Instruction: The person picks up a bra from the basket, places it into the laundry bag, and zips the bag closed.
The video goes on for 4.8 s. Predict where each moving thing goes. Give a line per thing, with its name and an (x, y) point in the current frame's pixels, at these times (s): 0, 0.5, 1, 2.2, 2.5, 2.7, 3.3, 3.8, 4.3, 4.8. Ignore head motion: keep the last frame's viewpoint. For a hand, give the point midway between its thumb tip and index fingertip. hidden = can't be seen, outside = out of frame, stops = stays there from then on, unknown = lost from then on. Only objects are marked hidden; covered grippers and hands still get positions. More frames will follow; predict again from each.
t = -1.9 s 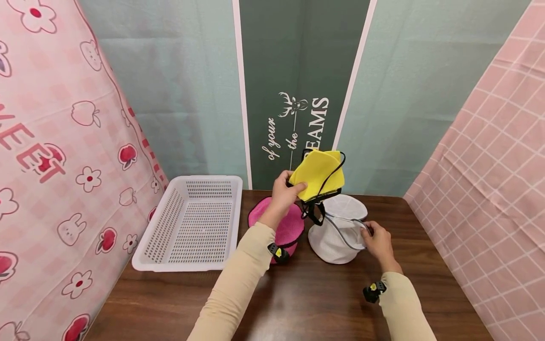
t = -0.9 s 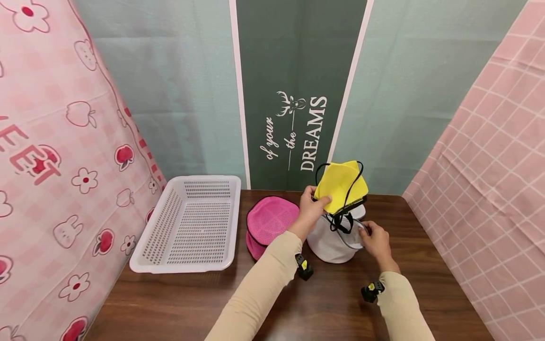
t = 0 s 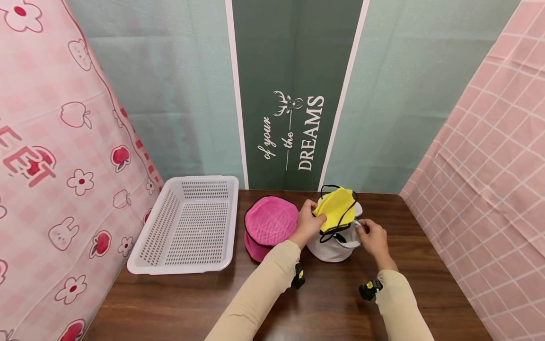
yellow bra with black straps: (336, 210) (337, 220) (340, 226) (340, 229) (345, 230) (345, 229) (341, 232) stops
left hand: (329, 214) (331, 218) (335, 224) (338, 225) (346, 230) (347, 236) (346, 249) (346, 251) (334, 230) (322, 232)

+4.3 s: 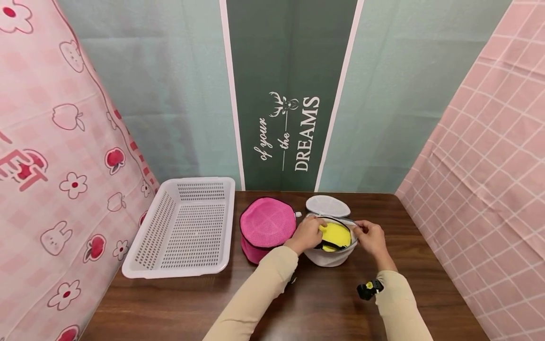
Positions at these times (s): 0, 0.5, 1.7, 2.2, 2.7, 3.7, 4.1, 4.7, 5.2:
left hand: (331, 231) (319, 233) (318, 228) (320, 227) (321, 228) (322, 229) (326, 228) (328, 223) (327, 222)
right hand: (362, 228) (364, 228) (368, 229) (369, 229) (369, 228) (345, 238) (340, 240) (337, 240) (337, 243)

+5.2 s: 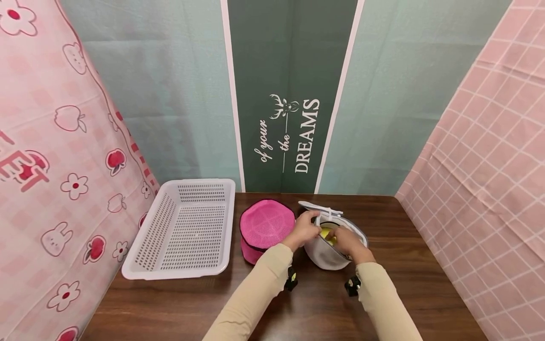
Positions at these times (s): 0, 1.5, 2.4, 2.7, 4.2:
right hand: (337, 245) (349, 221) (347, 212) (345, 213) (354, 202)

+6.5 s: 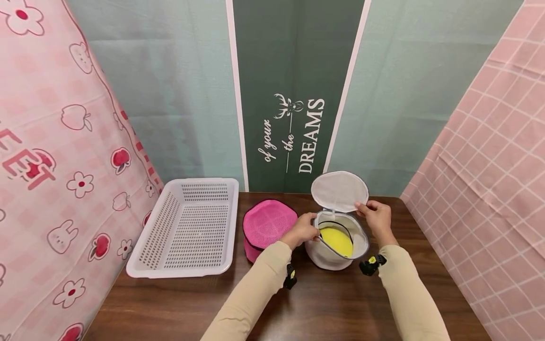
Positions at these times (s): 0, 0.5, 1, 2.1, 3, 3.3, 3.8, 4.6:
right hand: (365, 206) (366, 212) (369, 215) (375, 217) (368, 224) (365, 216) (358, 214) (355, 222)

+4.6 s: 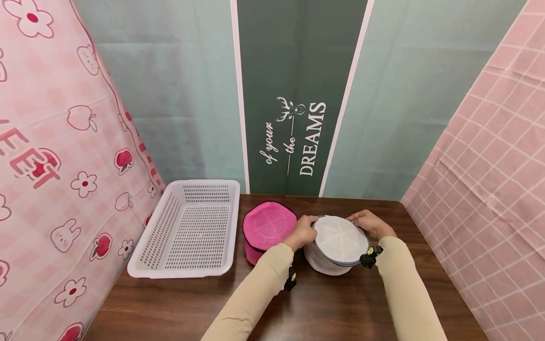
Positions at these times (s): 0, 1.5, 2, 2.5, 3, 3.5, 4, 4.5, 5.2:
left hand: (321, 227) (325, 223) (328, 216) (327, 220) (325, 223) (327, 227) (326, 226) (320, 222) (319, 223)
right hand: (356, 225) (356, 221) (350, 215) (347, 215) (347, 215) (346, 216) (352, 218) (364, 219) (365, 220)

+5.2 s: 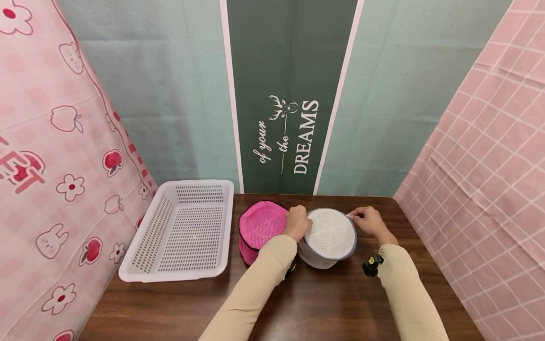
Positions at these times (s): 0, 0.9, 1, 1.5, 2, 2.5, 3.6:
left hand: (313, 222) (323, 216) (323, 214) (319, 217) (313, 217) (310, 216) (327, 208)
right hand: (358, 218) (351, 214) (349, 213) (343, 214) (350, 216) (362, 221) (356, 220)

